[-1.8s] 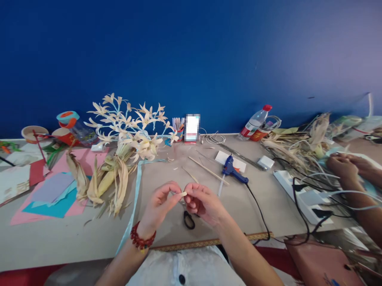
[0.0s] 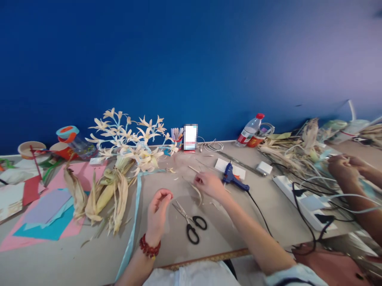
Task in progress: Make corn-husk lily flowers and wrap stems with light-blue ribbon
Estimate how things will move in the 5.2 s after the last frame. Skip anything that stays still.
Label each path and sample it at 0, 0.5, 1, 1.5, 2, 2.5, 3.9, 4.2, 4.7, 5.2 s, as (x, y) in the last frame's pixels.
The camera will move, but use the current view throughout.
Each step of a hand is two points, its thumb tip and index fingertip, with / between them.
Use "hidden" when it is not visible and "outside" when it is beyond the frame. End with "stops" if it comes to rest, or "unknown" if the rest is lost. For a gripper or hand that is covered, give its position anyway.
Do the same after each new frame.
black-handled scissors: (189, 220) (189, 220) (189, 220) (189, 220) (193, 225) (197, 216) (203, 224) stops
pale corn-husk strip: (198, 193) (197, 198) (175, 204) (179, 204) (179, 200) (174, 196) (184, 197) stops
left hand: (170, 194)/(171, 196) (191, 206)/(191, 205) (184, 199)/(186, 210) (179, 199)/(181, 200) (181, 203)/(180, 209) (177, 198)/(174, 203) (189, 201)/(189, 206) (189, 202)/(189, 207) (188, 204)/(190, 208) (190, 208)/(190, 214)
right hand: (192, 182)/(194, 183) (197, 192)/(199, 197) (189, 212)/(190, 209) (191, 213)/(193, 210) (191, 220)/(195, 216) (201, 223)/(203, 221) (202, 233)/(204, 233) (201, 234)/(206, 235) (201, 236)/(206, 236) (201, 239)/(205, 234)

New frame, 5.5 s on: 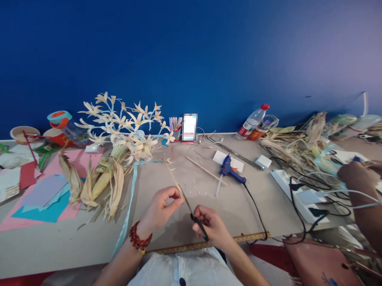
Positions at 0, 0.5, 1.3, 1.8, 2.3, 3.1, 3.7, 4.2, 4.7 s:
black-handled scissors: (193, 214) (193, 215) (194, 215) (194, 215) (194, 215) (198, 191) (196, 196) (190, 212) (190, 212)
pale corn-husk strip: (178, 188) (179, 189) (179, 191) (181, 188) (182, 191) (179, 201) (180, 193) stops
right hand: (190, 225)/(198, 223) (190, 227)/(198, 224) (191, 226)/(200, 224) (190, 228)/(198, 224) (191, 224)/(199, 224) (187, 204)/(196, 194) (187, 206)/(194, 201) (189, 225)/(193, 220) (189, 225)/(194, 221)

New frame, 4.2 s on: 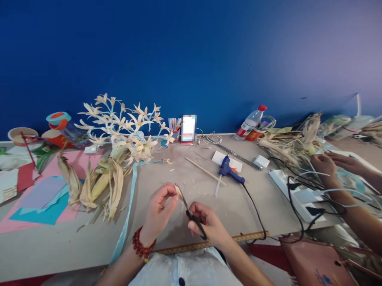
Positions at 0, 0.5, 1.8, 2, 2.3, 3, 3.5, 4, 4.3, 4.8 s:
black-handled scissors: (189, 212) (189, 212) (190, 214) (191, 214) (203, 196) (203, 192) (190, 211) stops
pale corn-husk strip: (178, 191) (177, 192) (177, 195) (177, 195) (183, 202) (183, 196) (175, 190) stops
left hand: (178, 194)/(180, 198) (178, 195)/(178, 200) (177, 196)/(175, 203) (177, 196)/(175, 203) (185, 202)/(181, 207) (184, 199)/(184, 200) (177, 193)/(178, 198) stops
right hand: (188, 225)/(192, 220) (189, 225)/(194, 221) (189, 227)/(196, 223) (189, 225)/(197, 223) (193, 209)/(197, 199) (188, 200)/(196, 193) (191, 224)/(193, 218) (190, 225)/(193, 219) stops

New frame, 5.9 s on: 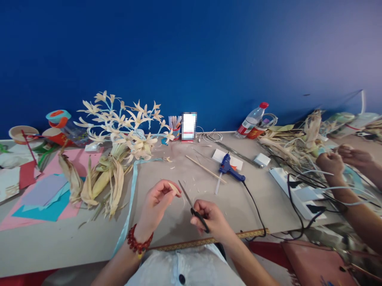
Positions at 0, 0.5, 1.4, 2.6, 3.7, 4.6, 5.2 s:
black-handled scissors: (193, 209) (200, 201) (194, 200) stops
pale corn-husk strip: (174, 188) (175, 190) (180, 195) (182, 195) (183, 197) (182, 199) (180, 195)
left hand: (175, 190)/(176, 195) (176, 191)/(173, 195) (176, 197)/(180, 201) (175, 194)/(178, 198) (179, 193)/(182, 199) (175, 198)/(178, 205) (174, 199)/(178, 205)
right hand: (190, 219)/(199, 217) (205, 210)/(208, 202) (183, 197)/(182, 195) (187, 194)/(187, 200) (187, 195)/(188, 201) (193, 194)/(190, 200) (190, 192)/(186, 196)

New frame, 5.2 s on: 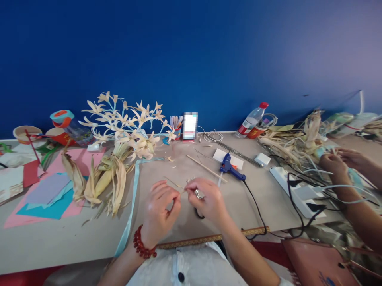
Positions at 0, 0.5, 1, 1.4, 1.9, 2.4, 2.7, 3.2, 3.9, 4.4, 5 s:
pale corn-husk strip: (182, 192) (180, 194) (180, 193) (180, 193) (179, 192) (182, 195) (179, 200) (181, 208) (184, 204) (184, 207) (183, 202)
left hand: (176, 196)/(180, 202) (175, 195)/(178, 202) (174, 195)/(178, 201) (176, 194)/(179, 200) (175, 193)/(177, 199) (172, 194)/(181, 190) (169, 194)/(176, 190) (180, 204)/(176, 211) (180, 201)/(178, 208) (178, 203)/(176, 211) (177, 199)/(175, 207)
right hand: (192, 190)/(189, 193) (194, 187)/(192, 193) (192, 187)/(191, 192) (183, 194)/(182, 196) (184, 193)/(183, 195) (191, 191)/(187, 195) (186, 199)/(187, 202) (184, 205)/(186, 208) (186, 204)/(187, 207) (198, 196)/(197, 199) (192, 196)/(191, 197)

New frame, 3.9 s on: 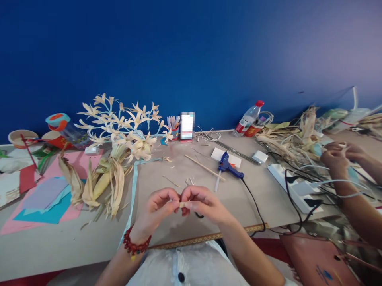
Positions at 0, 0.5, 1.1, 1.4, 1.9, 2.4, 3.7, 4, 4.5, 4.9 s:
pale corn-husk strip: (182, 204) (182, 207) (181, 202) (180, 200) (183, 200) (179, 203) (170, 160) stops
left hand: (178, 201)/(176, 208) (176, 203)/(174, 211) (174, 199)/(173, 207) (178, 201)/(176, 205) (175, 198)/(176, 202) (174, 202)/(171, 208) (170, 184)/(170, 191) (172, 185)/(173, 192) (179, 196)/(179, 203) (172, 190)/(173, 183)
right hand: (184, 204)/(185, 206) (196, 195)/(195, 199) (190, 196)/(189, 197) (181, 200)/(184, 204) (186, 196)/(188, 201) (197, 189)/(199, 194) (178, 157)/(175, 157) (191, 169)/(188, 170) (177, 161)/(175, 159) (182, 179)/(179, 180)

